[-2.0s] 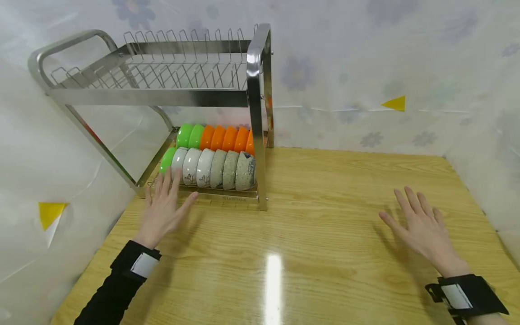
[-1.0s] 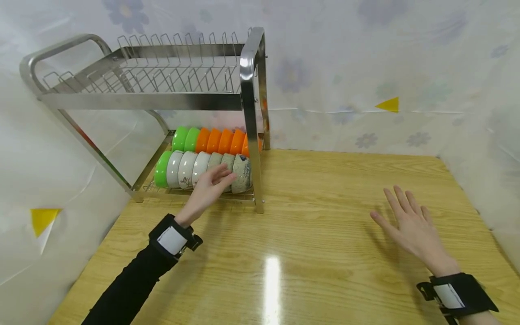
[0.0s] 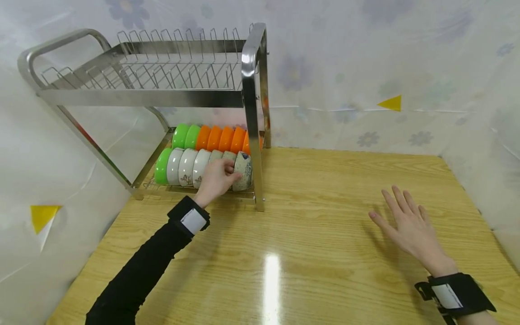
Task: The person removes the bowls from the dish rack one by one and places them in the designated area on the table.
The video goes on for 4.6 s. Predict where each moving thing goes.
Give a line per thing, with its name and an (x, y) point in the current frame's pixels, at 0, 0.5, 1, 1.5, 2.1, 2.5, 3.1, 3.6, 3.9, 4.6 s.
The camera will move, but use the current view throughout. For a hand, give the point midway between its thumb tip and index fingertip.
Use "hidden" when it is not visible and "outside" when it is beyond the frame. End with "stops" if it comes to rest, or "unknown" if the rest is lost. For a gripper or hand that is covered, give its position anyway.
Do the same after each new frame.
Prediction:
speckled ceramic bowl with blue pattern: (243, 172) (243, 171) (242, 172) (240, 170) (239, 171) (236, 170) (229, 174) (230, 189) (236, 199) (242, 209)
left hand: (242, 171) (243, 173) (241, 174) (239, 169) (232, 168) (229, 168) (219, 177) (219, 195) (228, 206) (238, 220)

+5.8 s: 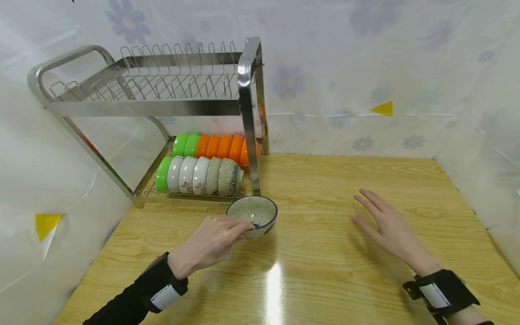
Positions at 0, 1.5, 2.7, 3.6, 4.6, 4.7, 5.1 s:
speckled ceramic bowl with blue pattern: (252, 216) (269, 214) (274, 212) stops
left hand: (248, 233) (265, 231) (270, 228) stops
right hand: (357, 209) (326, 218) (309, 235) (304, 243) stops

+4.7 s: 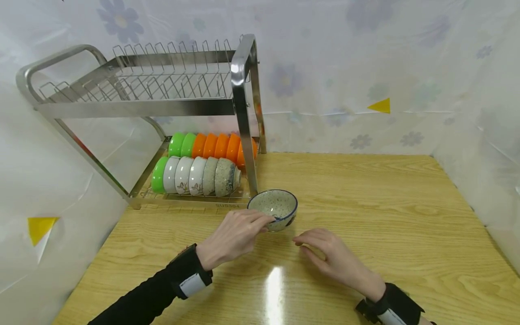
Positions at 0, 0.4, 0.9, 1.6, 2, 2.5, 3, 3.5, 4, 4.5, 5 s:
speckled ceramic bowl with blue pattern: (273, 209) (272, 210) (273, 209) (277, 208) (278, 207) (279, 207) (279, 205) (284, 204) (291, 211) (297, 207) (306, 193)
left hand: (270, 225) (270, 225) (273, 226) (277, 223) (277, 222) (277, 221) (276, 218) (278, 219) (285, 226) (296, 221) (309, 210)
right hand: (300, 247) (302, 246) (303, 247) (303, 247) (305, 247) (311, 243) (321, 238) (325, 236) (327, 235) stops

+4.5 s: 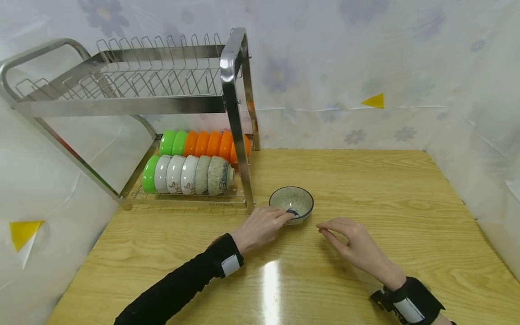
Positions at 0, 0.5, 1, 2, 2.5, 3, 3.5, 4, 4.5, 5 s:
speckled ceramic bowl with blue pattern: (292, 205) (301, 191) (304, 180) (307, 170) stops
left hand: (291, 219) (303, 207) (312, 196) (308, 192) (303, 201) (301, 207) (269, 205) (243, 190) (236, 188) (235, 189)

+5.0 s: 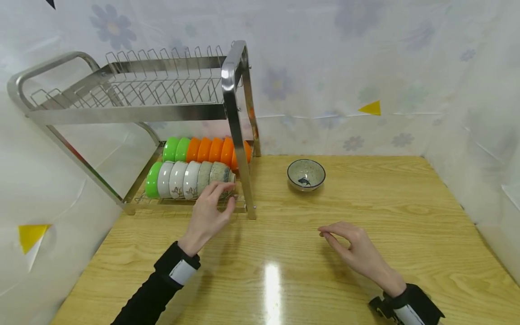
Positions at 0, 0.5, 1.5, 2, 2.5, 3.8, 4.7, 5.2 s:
left hand: (236, 193) (237, 194) (237, 194) (238, 195) (239, 195) (228, 191) (222, 187) (222, 187)

